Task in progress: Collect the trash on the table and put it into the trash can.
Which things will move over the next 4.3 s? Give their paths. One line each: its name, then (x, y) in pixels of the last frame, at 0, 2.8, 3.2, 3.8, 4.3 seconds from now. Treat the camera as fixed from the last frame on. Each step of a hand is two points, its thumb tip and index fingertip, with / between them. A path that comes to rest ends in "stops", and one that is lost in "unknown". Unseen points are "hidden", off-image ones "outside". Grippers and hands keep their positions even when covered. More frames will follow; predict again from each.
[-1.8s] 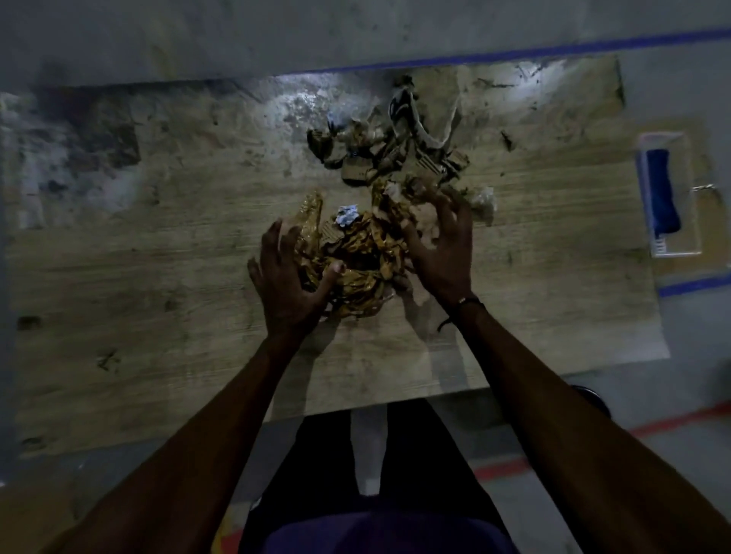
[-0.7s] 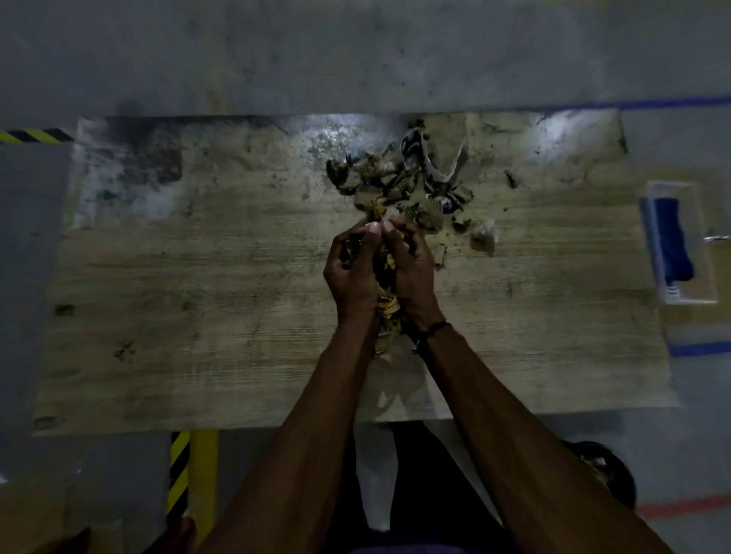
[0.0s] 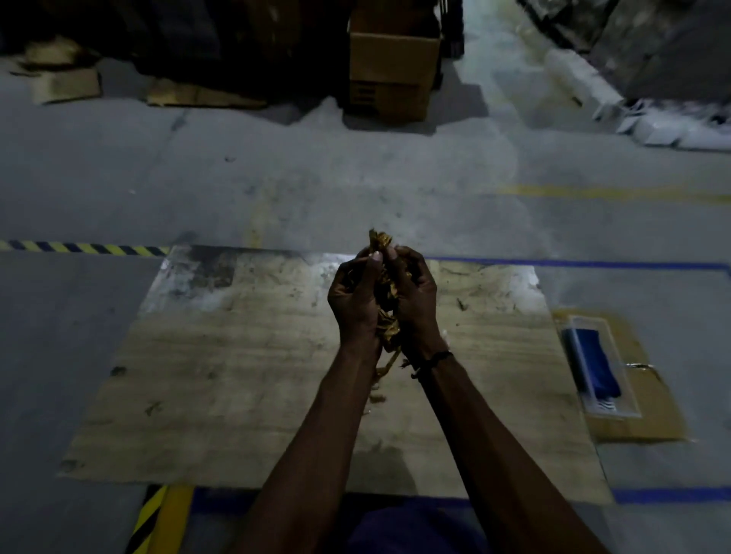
bunch of crumpled brown tape: (385, 286) outside outside outside outside
right hand: (387, 258)/(387, 255) outside outside outside outside

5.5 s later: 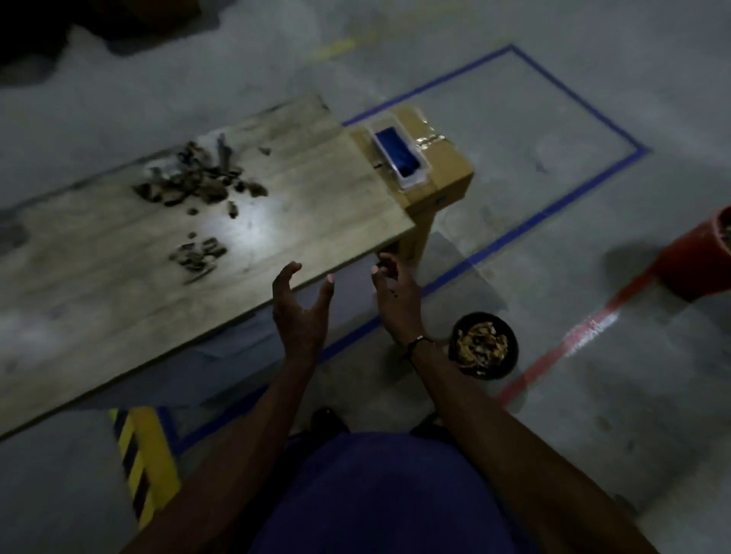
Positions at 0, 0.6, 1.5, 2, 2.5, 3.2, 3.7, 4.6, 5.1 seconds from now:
bunch of cardboard and plastic scraps: (186, 185) (186, 185) (186, 185) (186, 185) (198, 203) (198, 209) (199, 211) (127, 130) (122, 99)
left hand: (329, 277)/(301, 263) (174, 285)/(134, 289) (231, 244)/(184, 228) (182, 197)/(136, 172) (182, 200)/(174, 192) (177, 198)/(180, 196) (177, 201)/(185, 198) (100, 111)/(92, 105) (97, 80)/(91, 69)
right hand: (374, 269)/(382, 257) (233, 254)/(249, 231) (222, 204)/(259, 183) (213, 188)/(235, 170) (207, 194)/(210, 187) (186, 193)/(193, 185) (190, 196)/(189, 196) (116, 113)/(106, 107) (105, 74)/(101, 67)

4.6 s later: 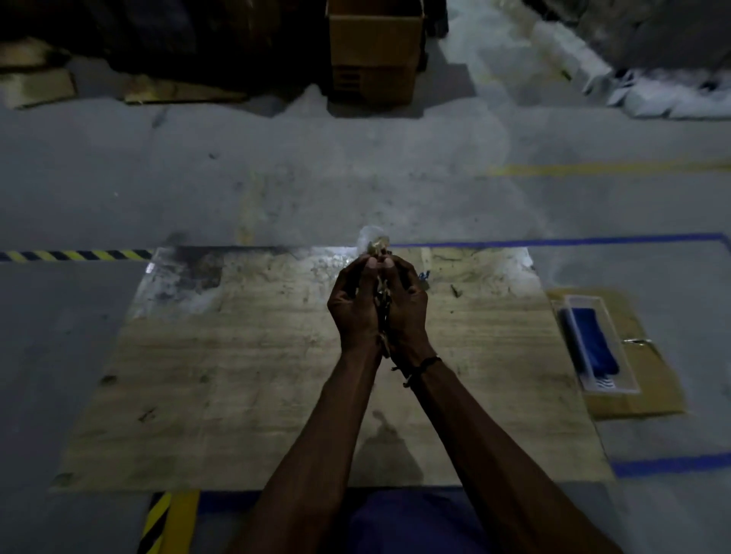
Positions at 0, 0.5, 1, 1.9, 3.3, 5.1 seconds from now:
bunch of cardboard and plastic scraps: (380, 280) (404, 266) (594, 436) outside outside outside
left hand: (374, 266)/(371, 260) (396, 250)/(397, 239) (603, 428)/(614, 421) outside outside outside
right hand: (385, 269)/(379, 261) (410, 251)/(407, 241) (620, 447)/(623, 427) outside outside outside

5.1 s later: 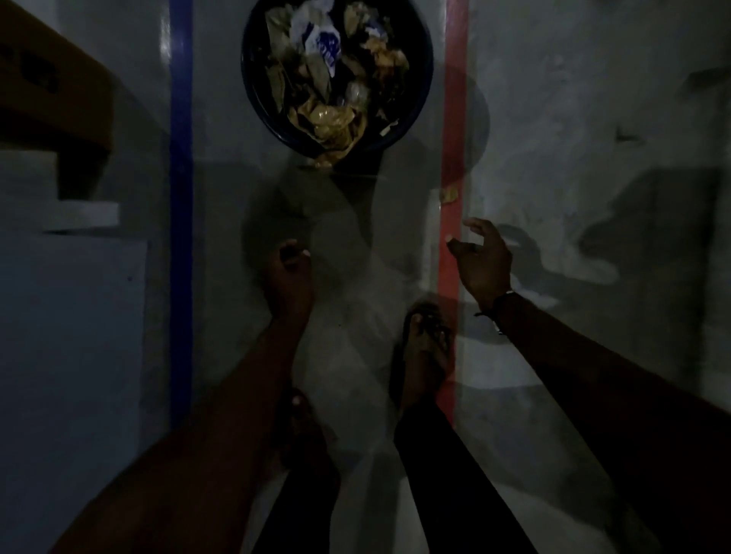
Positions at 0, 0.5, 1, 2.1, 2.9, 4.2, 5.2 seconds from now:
small tan scrap: (449, 194) (436, 207) (426, 217) (389, 58) hidden hidden hidden
small dark cardboard scrap: (297, 206) (320, 219) (339, 230) (295, 79) hidden hidden hidden

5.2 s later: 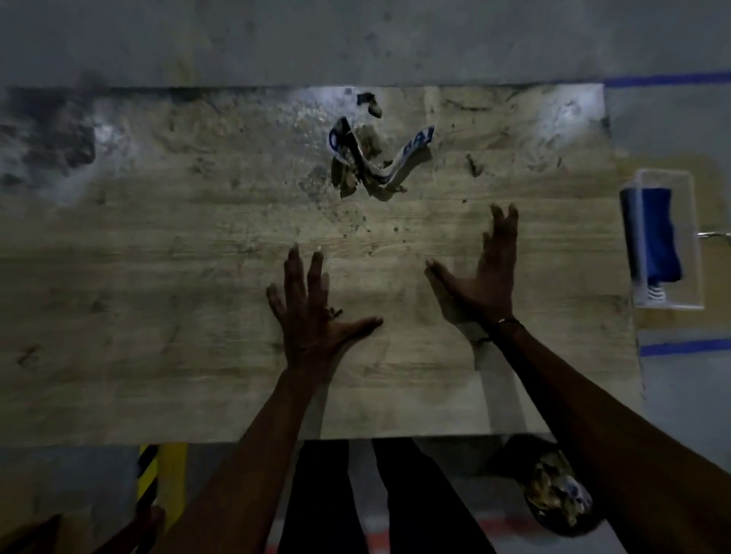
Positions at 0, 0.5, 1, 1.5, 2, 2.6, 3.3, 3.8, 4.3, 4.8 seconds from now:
white and blue wrapper strip with scraps: (377, 174) (377, 174) (369, 174) (349, 197) (339, 212) (353, 305) (395, 240) (596, 460) outside outside
left hand: (382, 317)/(316, 251) (369, 158)/(324, 98) (366, 118)/(373, 115) (330, 168)/(327, 154) (328, 189)/(330, 173) (344, 280)/(340, 264) (383, 182)/(386, 132) (667, 395)/(726, 330) outside outside
right hand: (433, 258)/(496, 210) (405, 156)/(460, 114) (385, 133)/(402, 111) (359, 164)/(367, 146) (342, 188)/(340, 169) (347, 279)/(344, 263) (413, 179)/(397, 132) (689, 409)/outside outside outside

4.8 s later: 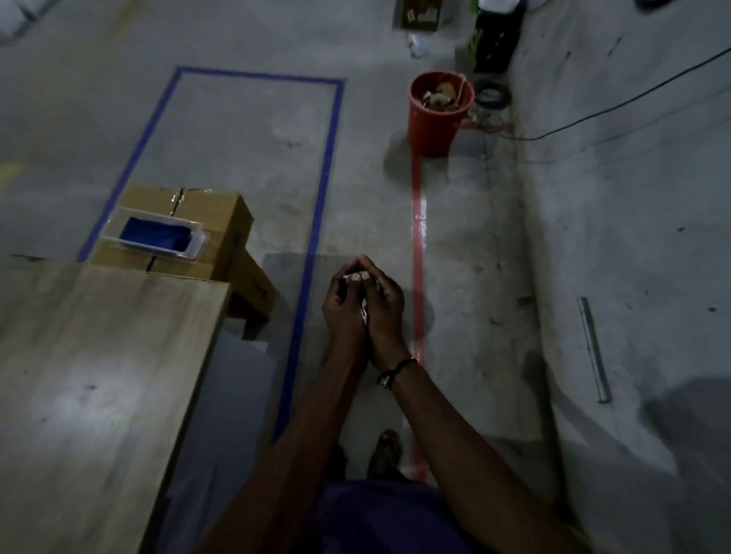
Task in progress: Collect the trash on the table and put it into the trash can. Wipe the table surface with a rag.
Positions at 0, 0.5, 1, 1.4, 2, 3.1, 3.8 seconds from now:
white and blue wrapper strip with scraps: (364, 304) (369, 274) (377, 289) (379, 292) (376, 290) (376, 290) hidden
left hand: (357, 279)/(359, 265) (365, 257)/(367, 252) (374, 280)/(376, 277) (375, 280)/(376, 278) (367, 281)/(364, 275) (215, 234)/(198, 227) (122, 249)/(108, 245)
right hand: (360, 279)/(358, 262) (368, 258)/(367, 250) (376, 279)/(375, 275) (380, 280)/(377, 279) (384, 274)/(380, 273) (258, 224)/(244, 226) (191, 213)/(179, 223)

